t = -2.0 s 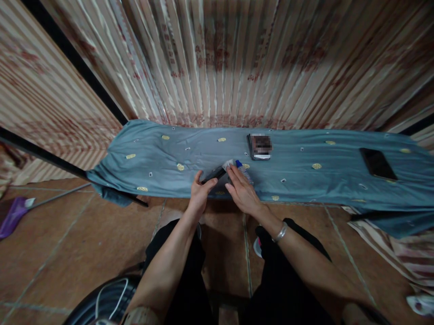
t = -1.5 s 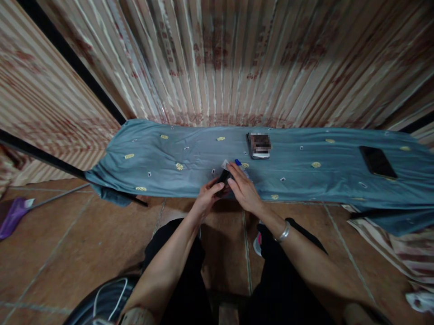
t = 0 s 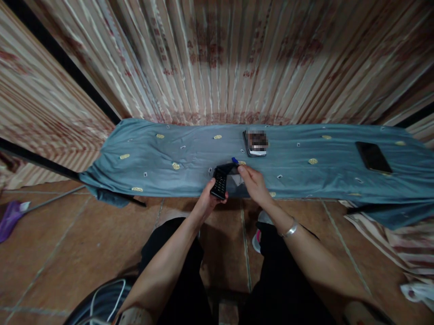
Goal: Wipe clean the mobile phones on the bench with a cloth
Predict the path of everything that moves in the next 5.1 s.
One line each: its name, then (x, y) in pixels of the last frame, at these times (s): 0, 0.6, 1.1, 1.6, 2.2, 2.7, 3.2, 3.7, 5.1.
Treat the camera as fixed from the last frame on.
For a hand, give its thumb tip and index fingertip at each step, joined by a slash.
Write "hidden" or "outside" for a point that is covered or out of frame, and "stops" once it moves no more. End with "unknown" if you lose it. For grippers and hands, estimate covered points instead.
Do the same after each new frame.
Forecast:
black flip phone: (221, 179) (238, 183) (236, 188) (233, 189) (224, 181) (229, 188) (225, 182) (218, 177) (217, 175)
small white wiping cloth: (237, 179) (247, 179) (254, 179) (244, 157) (221, 171) (235, 157) (239, 159) (225, 169) (209, 181)
left hand: (215, 175)/(223, 185) (220, 180)/(236, 190) (228, 186)/(239, 190) (229, 185)/(237, 184) (217, 181)/(223, 182) (226, 184)/(232, 182) (219, 181)/(227, 180) (211, 176)/(220, 177) (201, 173)/(216, 179)

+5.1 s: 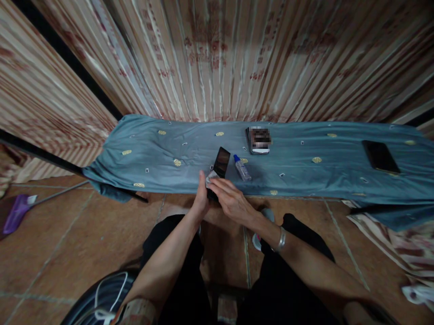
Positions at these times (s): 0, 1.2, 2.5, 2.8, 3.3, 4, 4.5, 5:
black flip phone: (218, 172) (206, 165) (225, 175) (221, 173) (224, 175) (219, 172) (221, 172) (223, 173)
small white wiping cloth: (211, 178) (210, 182) (219, 173) (222, 174) (221, 175) (221, 178) (218, 177) (215, 176)
left hand: (203, 169)/(217, 176) (199, 169)/(212, 168) (221, 177)/(223, 176) (217, 174)/(220, 172) (217, 173)/(222, 175) (210, 170)/(217, 171) unknown
right hand: (219, 195)/(204, 184) (221, 196)/(206, 188) (228, 179)/(216, 172) (232, 179)/(219, 173) (229, 179)/(217, 174) (229, 182)/(217, 177) (226, 182)/(214, 175) (224, 185)/(211, 177)

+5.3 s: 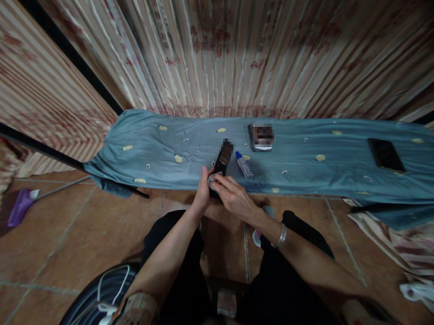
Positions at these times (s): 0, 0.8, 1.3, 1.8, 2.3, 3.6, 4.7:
black flip phone: (220, 168) (210, 166) (211, 165) (218, 164) (225, 159) (242, 172) (236, 171)
small white wiping cloth: (212, 179) (210, 185) (218, 185) (225, 178) (230, 170) (260, 151) (232, 160)
left hand: (206, 164)/(220, 167) (191, 163)/(213, 168) (199, 164)/(216, 165) (212, 168)/(220, 166) (225, 161)/(226, 161) (241, 170)/(242, 171) (228, 161)/(239, 166)
right hand: (220, 191)/(206, 184) (218, 194)/(206, 190) (224, 184)/(217, 180) (228, 177)/(223, 174) (233, 167)/(231, 165) (265, 154)/(258, 145) (234, 170)/(227, 163)

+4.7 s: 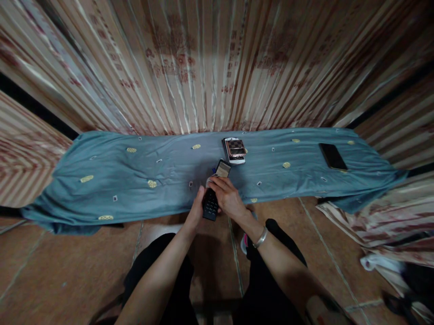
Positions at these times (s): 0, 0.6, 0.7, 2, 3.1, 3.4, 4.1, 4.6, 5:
black flip phone: (215, 191) (213, 190) (215, 191) (210, 187) (209, 179) (206, 179) (199, 178) (194, 180) (192, 179)
small white wiping cloth: (210, 181) (212, 176) (216, 172) (210, 181) (203, 184) (201, 187) (196, 195) (196, 199) (200, 197)
left hand: (205, 184)/(217, 186) (203, 184)/(216, 186) (205, 185)/(218, 188) (199, 182)/(212, 183) (196, 183)/(206, 186) (193, 183)/(204, 185) (185, 181)/(202, 184) (178, 180)/(198, 182) (176, 178)/(197, 179)
right hand: (213, 191)/(205, 183) (220, 187)/(209, 176) (223, 184)/(212, 173) (218, 191)/(205, 181) (206, 200)/(193, 193) (204, 203)/(192, 197) (198, 210)/(189, 207) (200, 211)/(188, 207) (206, 204)/(195, 202)

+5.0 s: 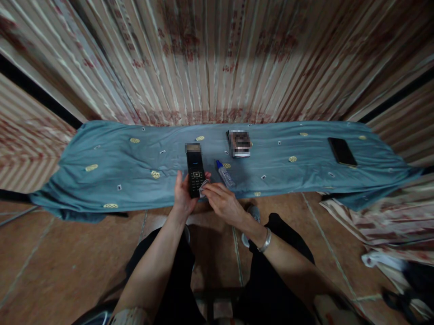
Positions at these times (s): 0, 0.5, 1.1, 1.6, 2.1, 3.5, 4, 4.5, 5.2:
black flip phone: (195, 171) (203, 172) (209, 177) (212, 176) (205, 172) (196, 172) (193, 171) (204, 173) (205, 174)
small white wiping cloth: (203, 188) (209, 182) (212, 177) (205, 178) (198, 187) (197, 193) (206, 198) (211, 182) (215, 178)
left hand: (180, 168)/(201, 170) (190, 169)/(205, 173) (201, 172)/(211, 173) (202, 174)/(211, 176) (193, 172)/(203, 176) (180, 168)/(200, 173) (184, 170)/(199, 170) (199, 173)/(203, 175) (198, 172)/(204, 176)
right hand: (209, 195)/(197, 193) (216, 187)/(205, 182) (217, 182)/(207, 178) (210, 182)/(200, 178) (204, 192)/(193, 189) (203, 199)/(193, 191) (205, 193)/(198, 185) (215, 183)/(207, 177) (217, 180)/(210, 177)

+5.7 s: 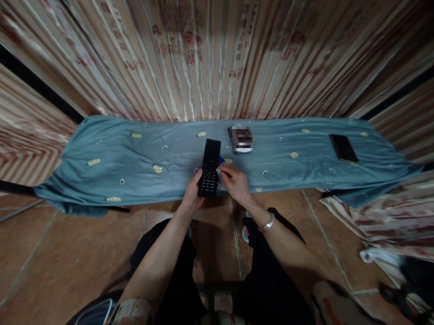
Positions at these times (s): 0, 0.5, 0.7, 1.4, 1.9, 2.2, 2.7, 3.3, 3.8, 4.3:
black flip phone: (210, 168) (201, 168) (199, 166) (195, 168) (198, 167) (200, 166) (205, 166) (215, 169) (219, 177) (222, 184)
small white wiping cloth: (219, 172) (213, 188) (212, 191) (202, 184) (198, 185) (198, 188) (199, 182) (209, 171) (216, 166) hidden
left hand: (204, 168)/(210, 172) (193, 167)/(205, 168) (191, 167)/(203, 165) (190, 171)/(200, 168) (198, 167)/(198, 169) (197, 167)/(199, 168) (191, 166)/(205, 167) (204, 167)/(215, 169) (214, 174)/(218, 173) (220, 180)/(224, 179)
right hand: (222, 173)/(215, 170) (214, 182)/(206, 179) (211, 183)/(205, 181) (208, 190)/(198, 183) (203, 189)/(193, 186) (202, 192)/(192, 188) (208, 190)/(194, 184) (216, 179)/(204, 169) (221, 174)/(211, 165) (235, 161)/(228, 153)

